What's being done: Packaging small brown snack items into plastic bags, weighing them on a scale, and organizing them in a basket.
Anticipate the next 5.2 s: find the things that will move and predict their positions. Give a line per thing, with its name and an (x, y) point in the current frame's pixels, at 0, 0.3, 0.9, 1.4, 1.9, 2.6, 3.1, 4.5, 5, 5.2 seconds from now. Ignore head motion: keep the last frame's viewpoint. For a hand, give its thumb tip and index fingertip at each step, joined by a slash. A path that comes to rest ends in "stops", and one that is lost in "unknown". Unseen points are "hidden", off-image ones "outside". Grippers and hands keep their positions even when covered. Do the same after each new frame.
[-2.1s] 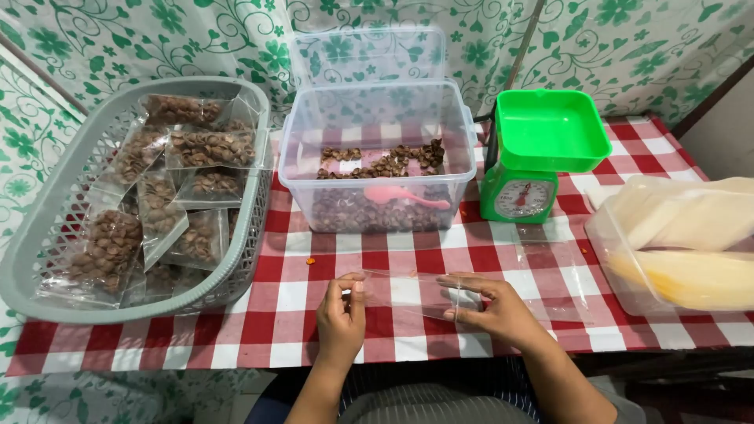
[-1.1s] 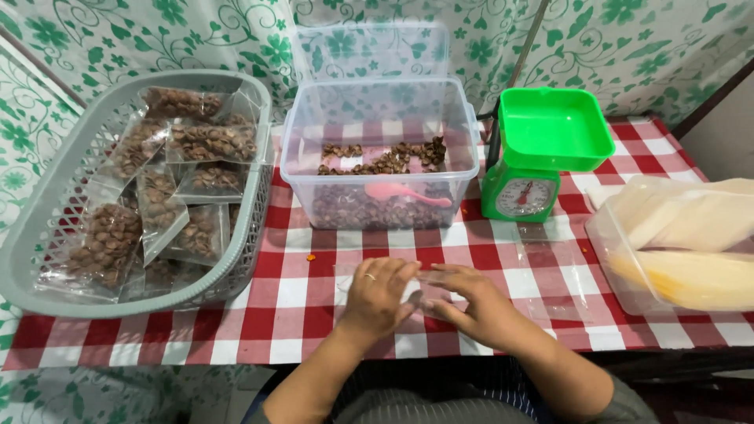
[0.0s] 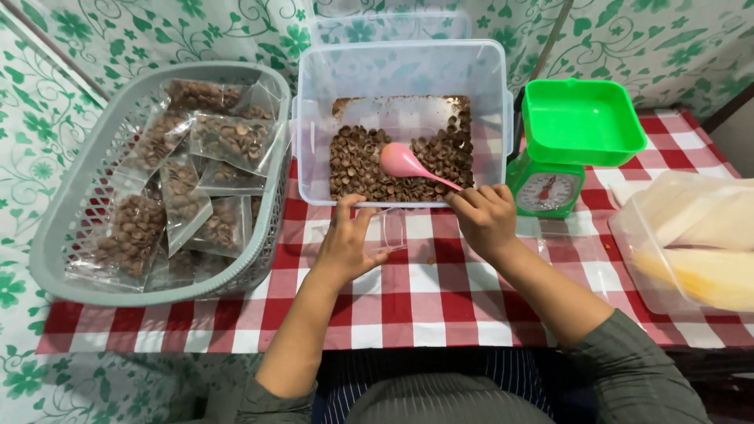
clear plastic storage bin: (402, 127) (402, 115) (406, 110) stops
pink plastic scoop: (412, 166) (412, 166) (412, 166) (403, 130) (364, 106) (369, 99) (372, 133) (451, 6) outside outside
small clear plastic bag: (375, 230) (379, 221) (380, 215) (389, 220) (384, 223) (379, 225) (379, 223) (373, 108) (391, 112) (390, 109)
left hand: (383, 253)/(375, 215) (388, 238)/(377, 203) (387, 234)/(382, 197) (398, 242)/(388, 196) (397, 243)/(381, 195) (394, 242)/(377, 197) (392, 245)/(377, 196) (392, 119)/(367, 70) (422, 117)/(398, 76) (423, 113)/(390, 75)
right hand: (453, 194)/(451, 203) (456, 180)/(455, 191) (453, 178)/(451, 182) (426, 154)/(435, 145) (426, 130)/(426, 129) (443, 125)/(447, 125) (418, 163)/(422, 161) (492, 39)/(488, 52) (469, 40)/(485, 40) outside/(477, 14)

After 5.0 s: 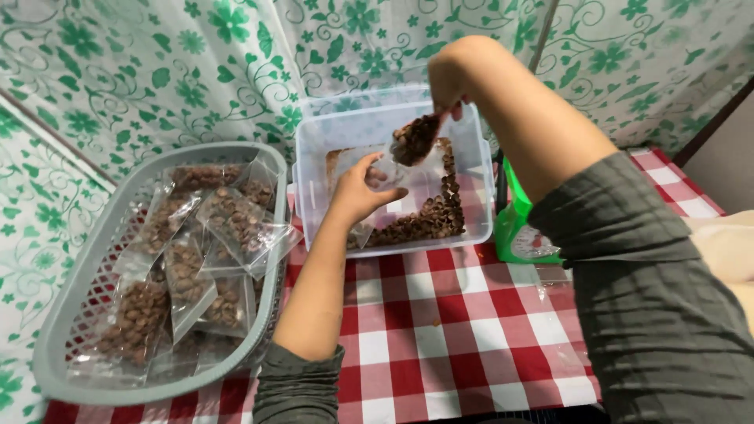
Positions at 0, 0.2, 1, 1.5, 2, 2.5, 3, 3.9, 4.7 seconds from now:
pink plastic scoop: (422, 135) (417, 123) (371, 107) (459, 160) (368, 224) (353, 227) (377, 182) (416, 144) (379, 127)
small clear plastic bag: (377, 186) (376, 185) (341, 193) (329, 238) (341, 281) (339, 277) (332, 247) (362, 203) (362, 198)
left hand: (406, 191)/(381, 152) (406, 187)/(373, 152) (364, 169)/(322, 148) (338, 216)/(316, 178) (362, 284)/(342, 249) (360, 279)/(345, 246) (358, 254)/(326, 202) (389, 202)/(369, 165) (387, 193)/(357, 162)
right hand: (440, 122)/(455, 120) (437, 84)/(445, 98) (409, 90)/(401, 96) (427, 176)/(428, 177) (384, 225)/(386, 224) (367, 225)/(368, 232) (403, 176)/(400, 180) (443, 131)/(439, 136) (391, 99)/(388, 104)

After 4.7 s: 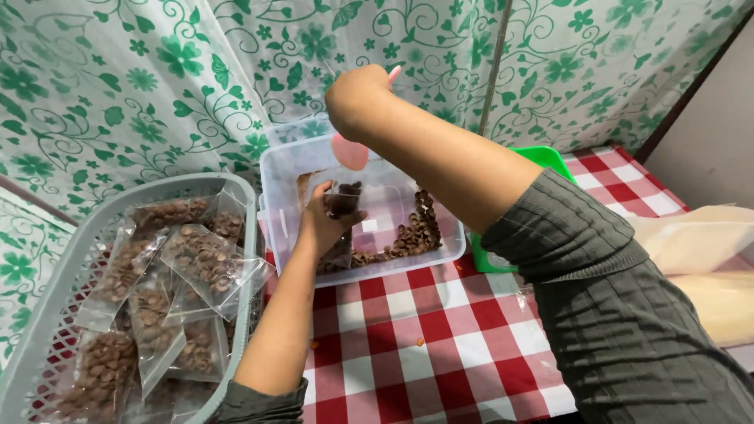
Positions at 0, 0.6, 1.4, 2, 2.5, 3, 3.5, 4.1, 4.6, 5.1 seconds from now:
pink plastic scoop: (351, 148) hidden hidden (423, 255) stops
small clear plastic bag: (341, 218) (311, 196) (414, 233) (566, 137) (541, 178) (540, 182) (540, 182) (540, 182) (541, 175) (496, 312)
left hand: (365, 214)/(332, 183) (343, 189)/(289, 158) (457, 260)/(393, 204) (411, 336)/(353, 280) (393, 358)/(379, 325) (436, 368)/(442, 378) (442, 377)/(440, 383) (420, 378)/(420, 382) (406, 386)/(394, 397) (393, 375)/(392, 382)
right hand: (359, 122)/(358, 125) (407, 218)/(408, 219) (414, 262)/(410, 220) (612, 118)/(616, 119) (588, 174)/(640, 151) (449, 381)/(445, 371) (446, 382)/(440, 376) (634, 188)/(659, 171) (589, 152)/(596, 162) (526, 266)/(521, 257)

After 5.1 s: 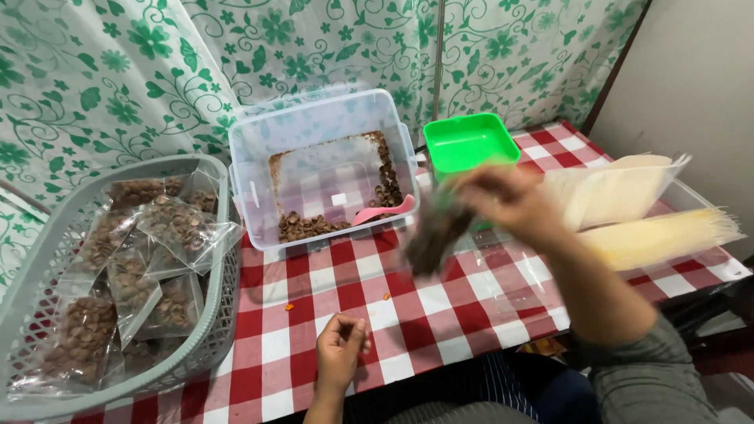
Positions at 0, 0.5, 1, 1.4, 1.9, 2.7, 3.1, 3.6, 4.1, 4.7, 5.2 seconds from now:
small clear plastic bag: (436, 233) (400, 321) (403, 319) (404, 320) (406, 321) (402, 322) (401, 322) (401, 322) (400, 323) (406, 316) (176, 220)
left hand: (362, 322)/(362, 329) (394, 317)/(392, 310) (391, 309)/(394, 308) (392, 311)/(395, 311) (392, 312)/(393, 314) (379, 312)/(393, 310) (368, 315)/(390, 309) (370, 314)/(392, 308) (370, 315)/(390, 309) (389, 309)/(387, 303) (216, 380)/(223, 368)
right hand: (463, 197)/(458, 190) (404, 319)/(399, 277) (404, 311)/(408, 282) (401, 313)/(406, 287) (400, 315)/(409, 298) (410, 310)/(414, 288) (419, 305)/(411, 287) (422, 304)/(412, 286) (422, 305)/(412, 286) (406, 316)/(417, 310) (208, 224)/(201, 199)

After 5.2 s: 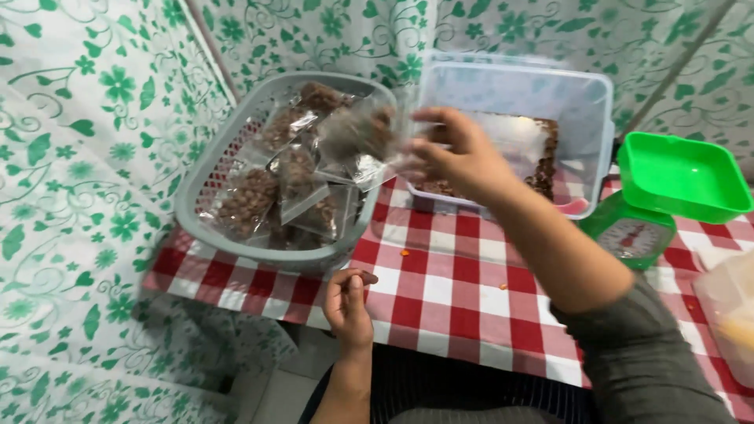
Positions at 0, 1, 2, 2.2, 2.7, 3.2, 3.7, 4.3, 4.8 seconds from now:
small clear plastic bag: (363, 132) (324, 145) stops
small clear plastic bag: (678, 312) (658, 309) (531, 282) (572, 275) (559, 278) (537, 285) (508, 271) (517, 275) (558, 282)
left hand: (353, 281)/(359, 274) (455, 286)/(449, 304) (526, 321)/(482, 248) (547, 325)/(518, 264) (546, 310)/(527, 268) (542, 320)/(534, 272) (550, 311)/(559, 288) (538, 305)/(545, 277) (504, 294)/(508, 260)
right hand: (417, 144)/(412, 120) (595, 343)/(613, 300) (554, 324)/(544, 296) (566, 322)/(554, 288) (560, 300)/(551, 290) (545, 325)/(531, 332) (525, 319)/(519, 317) (516, 312)/(519, 285) (562, 313)/(559, 280)

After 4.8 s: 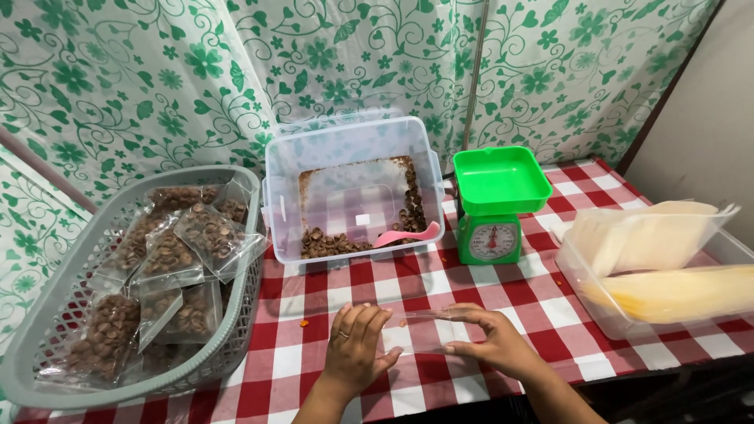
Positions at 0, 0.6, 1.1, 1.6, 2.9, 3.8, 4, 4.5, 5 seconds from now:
left hand: (399, 345)/(386, 313) (399, 358)/(343, 304) (365, 335)/(361, 317) (360, 331)/(356, 318) (362, 325)/(362, 332) (362, 346)/(363, 330) (359, 348)/(361, 342) (351, 338)/(351, 334) (352, 345)/(351, 336)

